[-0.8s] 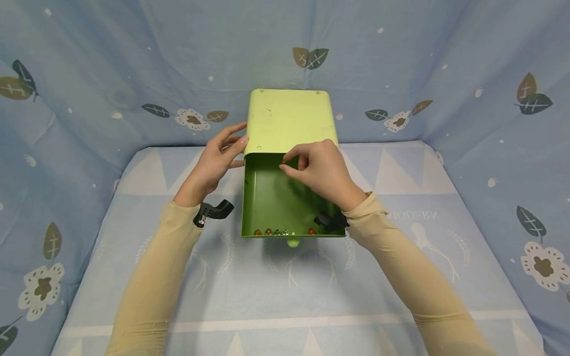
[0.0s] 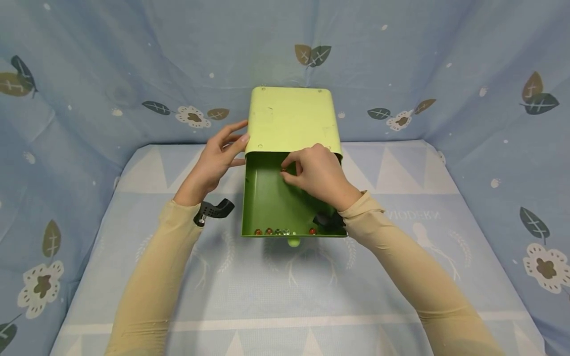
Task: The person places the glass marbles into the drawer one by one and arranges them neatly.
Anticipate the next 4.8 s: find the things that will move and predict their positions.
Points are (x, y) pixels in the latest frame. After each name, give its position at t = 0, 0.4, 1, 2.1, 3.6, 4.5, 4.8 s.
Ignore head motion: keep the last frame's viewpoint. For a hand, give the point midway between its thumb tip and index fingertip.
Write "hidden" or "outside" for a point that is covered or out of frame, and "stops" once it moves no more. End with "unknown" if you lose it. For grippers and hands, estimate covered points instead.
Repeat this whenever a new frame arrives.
dark red glass marble: (283, 170) (284, 172) (322, 232) stops
right hand: (280, 171) (281, 174) (282, 172) (352, 171) (375, 210) stops

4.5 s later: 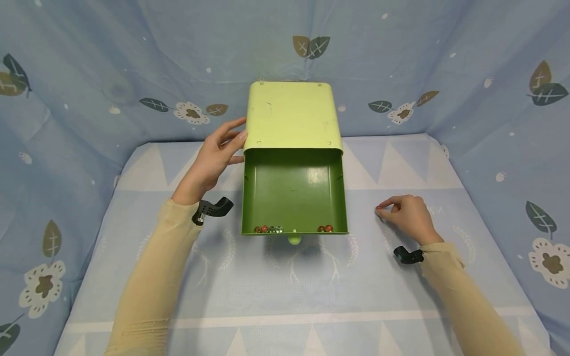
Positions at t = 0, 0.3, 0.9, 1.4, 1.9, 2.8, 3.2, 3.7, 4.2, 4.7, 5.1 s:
orange-red glass marble: (377, 210) (377, 208) (375, 201) (374, 194) (374, 193) (354, 181) (344, 178) (326, 171) (304, 159) (293, 155) (285, 157)
right hand: (376, 211) (376, 210) (372, 205) (369, 199) (370, 200) (352, 187) (338, 184) (319, 175) (297, 164) (286, 158) (280, 159)

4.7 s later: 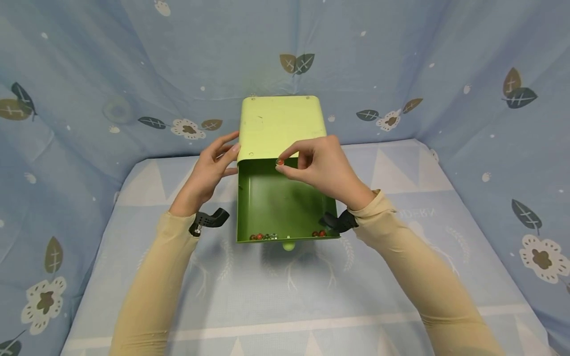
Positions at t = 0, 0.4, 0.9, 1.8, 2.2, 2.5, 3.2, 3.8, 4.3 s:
orange-red glass marble: (280, 163) (273, 165) (270, 171) (270, 177) (269, 178) (270, 179) (271, 180) (261, 230) (261, 230)
right hand: (275, 166) (270, 168) (266, 173) (267, 180) (268, 181) (268, 182) (268, 181) (270, 177) (277, 173)

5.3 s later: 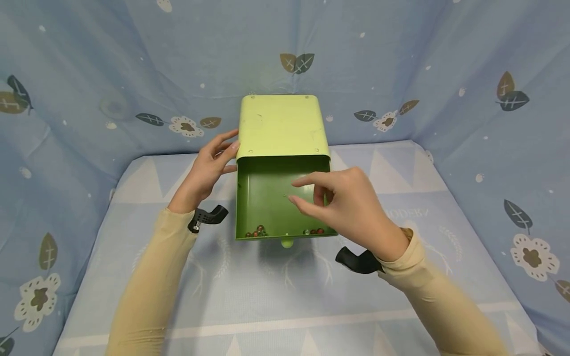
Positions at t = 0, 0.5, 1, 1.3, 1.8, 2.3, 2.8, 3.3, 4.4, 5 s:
green plastic drawer with knob: (285, 198) (285, 198) (285, 198) (285, 198) (285, 198) (285, 198) (285, 197) (285, 195) (284, 176) (283, 169)
right hand: (289, 195) (305, 223) (304, 255) (298, 261) (285, 255) (280, 249) (281, 248) (281, 241) (279, 202) (277, 182)

